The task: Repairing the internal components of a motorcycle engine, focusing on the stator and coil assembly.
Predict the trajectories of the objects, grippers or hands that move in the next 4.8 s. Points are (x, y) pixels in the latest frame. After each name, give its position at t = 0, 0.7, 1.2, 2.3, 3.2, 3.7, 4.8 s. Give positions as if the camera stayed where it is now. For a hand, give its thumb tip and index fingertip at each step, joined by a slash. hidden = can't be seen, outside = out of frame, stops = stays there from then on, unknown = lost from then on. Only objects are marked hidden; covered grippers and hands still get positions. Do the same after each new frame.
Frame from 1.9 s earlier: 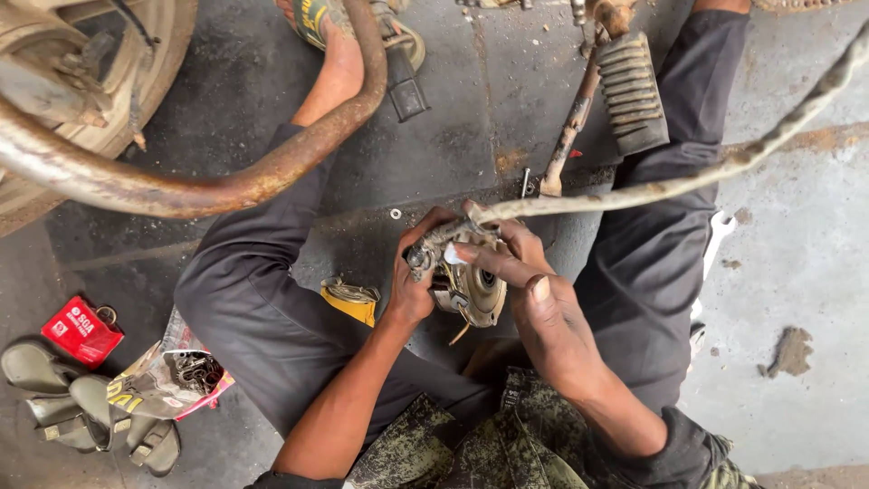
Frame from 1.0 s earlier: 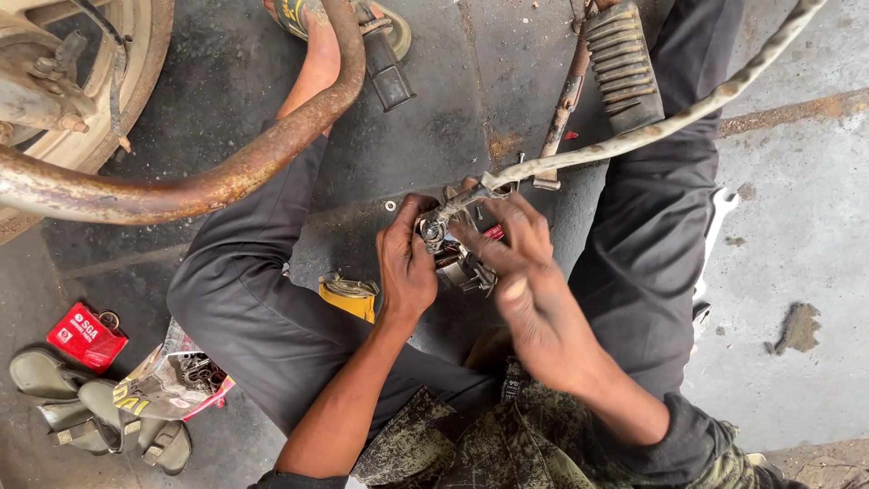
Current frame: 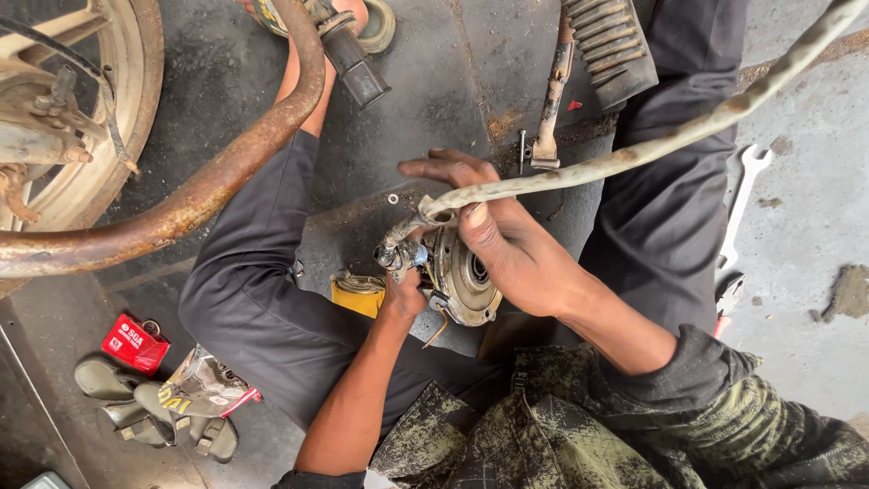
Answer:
stator coil assembly with sleeved cable: (458, 276) (460, 270) (452, 249) (459, 259) (456, 302) (459, 271) (441, 264)
left hand: (420, 252)/(436, 220) (419, 246)/(443, 211) (411, 231)/(435, 201) (414, 231)/(439, 215) (409, 270)/(447, 231) (411, 275)/(440, 225) (392, 256)/(433, 224)
right hand: (475, 220)/(413, 233) (534, 255)/(441, 245) (456, 334)/(438, 237) (501, 280)/(439, 230) (473, 258)/(427, 278) (545, 148)/(449, 163) outside

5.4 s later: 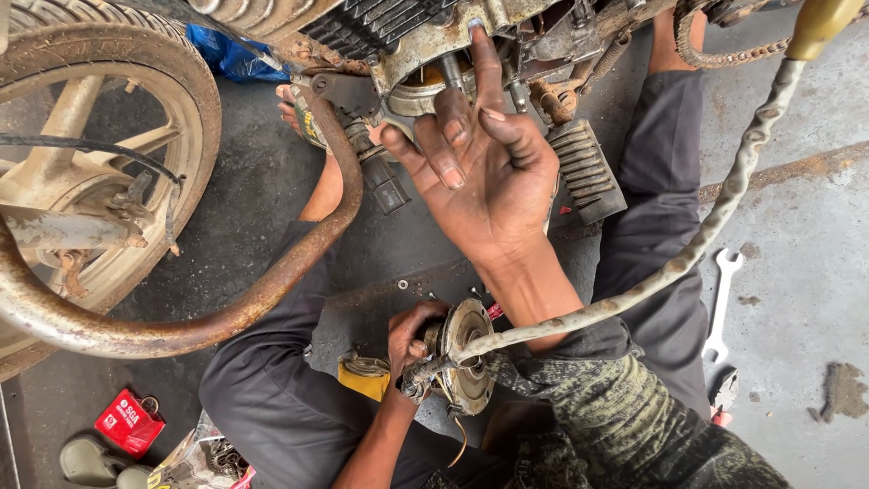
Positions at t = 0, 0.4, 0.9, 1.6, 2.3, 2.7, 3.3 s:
stator coil assembly with sleeved cable: (460, 356) (457, 356) (446, 356) (499, 343) (524, 330) (509, 257) (540, 227)
left hand: (420, 350)/(448, 318) (419, 350)/(444, 313) (404, 351)/(434, 311) (450, 327)/(460, 321) (525, 330)/(510, 272) (513, 244)/(510, 189) (523, 179)/(522, 104)
right hand: (493, 119)/(472, 24) (524, 101)/(503, 42) (611, 253)/(577, 192) (527, 348)/(540, 327) (559, 284)/(557, 266) (537, 215)/(535, 197) (561, 214)/(610, 195)

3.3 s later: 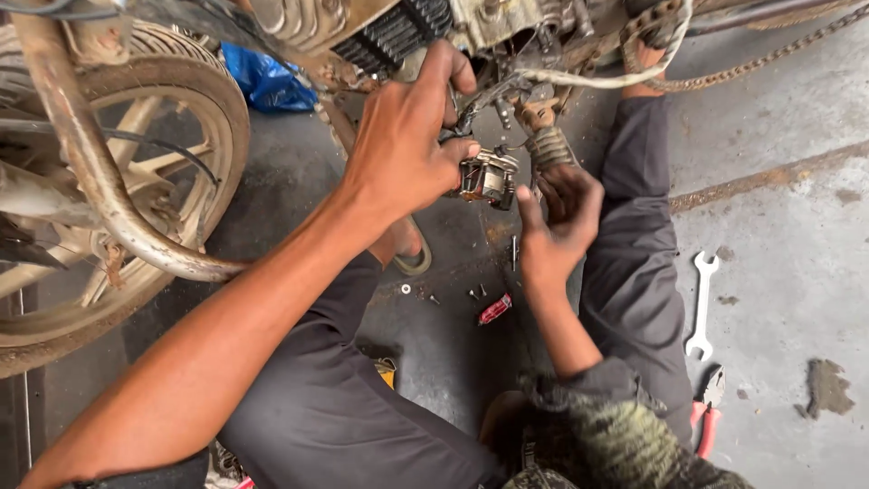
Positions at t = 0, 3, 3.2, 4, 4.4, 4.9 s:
stator coil assembly with sleeved cable: (486, 177) (452, 152) (453, 130) (454, 101) (422, 104) (417, 96)
right hand: (517, 191)/(554, 174) (447, 129)/(445, 129) (449, 113)/(455, 110) (438, 106)/(463, 102) (429, 89)/(440, 92) (427, 92)/(461, 87)

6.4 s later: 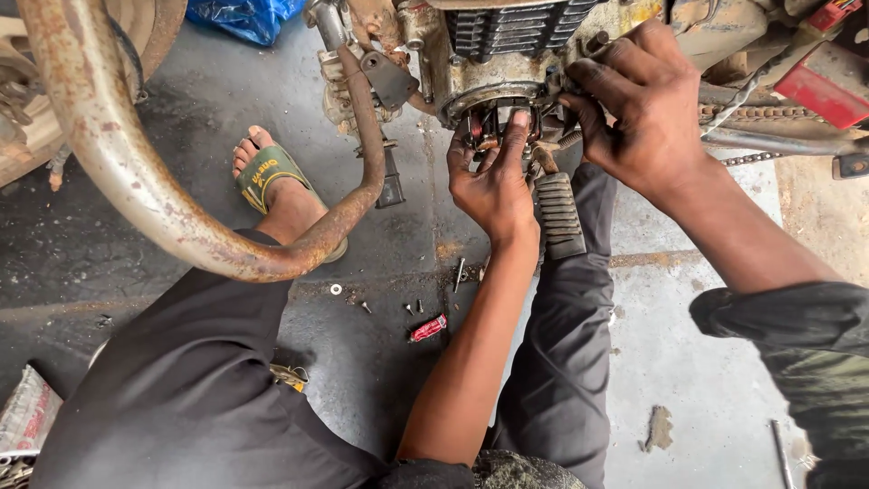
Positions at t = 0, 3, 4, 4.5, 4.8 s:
stator coil assembly with sleeved cable: (497, 117) (498, 112) (480, 111) (494, 109) (490, 109)
left hand: (519, 118)/(481, 114) (512, 114)/(476, 123) (501, 111)/(465, 126) stops
right hand: (575, 106)/(572, 77) (637, 83)/(621, 69) (582, 105)/(576, 85) (652, 93)/(652, 80) (630, 91)/(637, 85)

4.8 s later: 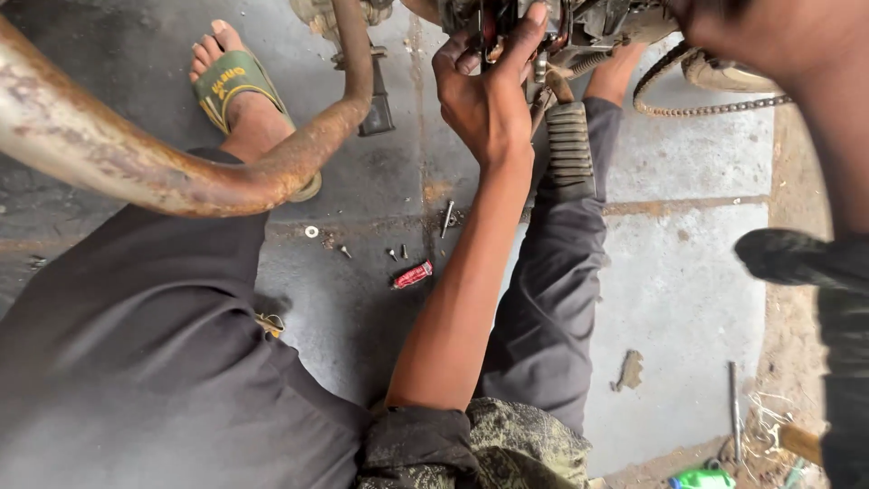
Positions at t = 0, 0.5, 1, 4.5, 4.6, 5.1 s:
stator coil assembly with sleeved cable: (509, 22) (511, 13) (515, 13) (517, 14) (528, 10) (516, 27)
left hand: (529, 20)/(481, 35) (546, 6)/(482, 23) (545, 11)/(483, 23) (536, 33)/(478, 31) (514, 37)/(476, 26) (498, 58)/outside
right hand: (678, 14)/(687, 8) (642, 22)/outside (558, 102)/(582, 94) (707, 38)/(739, 20) (596, 87)/(642, 90) (531, 60)/(633, 25)

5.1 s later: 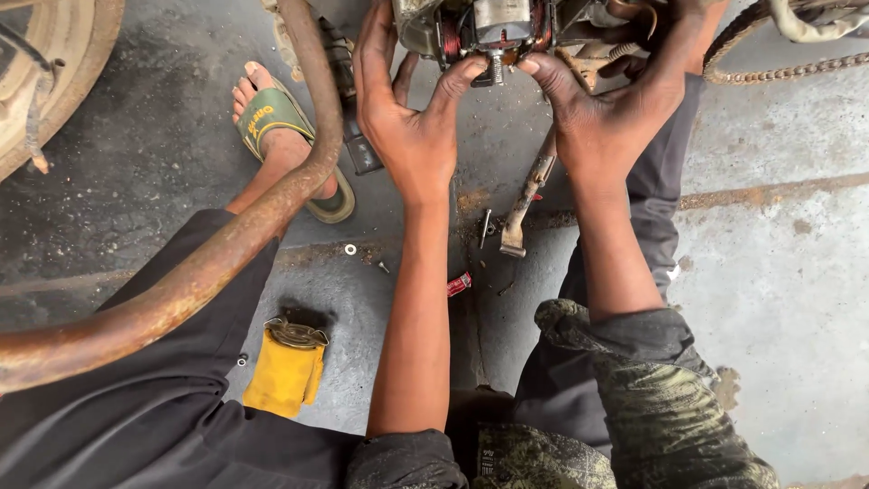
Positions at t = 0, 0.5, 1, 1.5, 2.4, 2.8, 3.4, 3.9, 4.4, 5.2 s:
stator coil assembly with sleeved cable: (496, 27) (504, 35) (498, 48) (501, 49) (500, 34) (500, 26) (500, 16) (500, 8) outside outside
red-handled pliers: hidden hidden hidden hidden hidden hidden (626, 395) (640, 370) (780, 387) (666, 214)
left hand: (482, 64)/(389, 12) (484, 62)/outside (474, 48)/(424, 11) (476, 37)/(420, 20) (490, 48)/(433, 1) (464, 51)/(422, 54) (451, 46)/(417, 31) (465, 12)/outside (475, 1)/outside (482, 7)/outside
right hand: (520, 61)/outside (535, 59)/(623, 1) (543, 55)/(625, 47) unknown

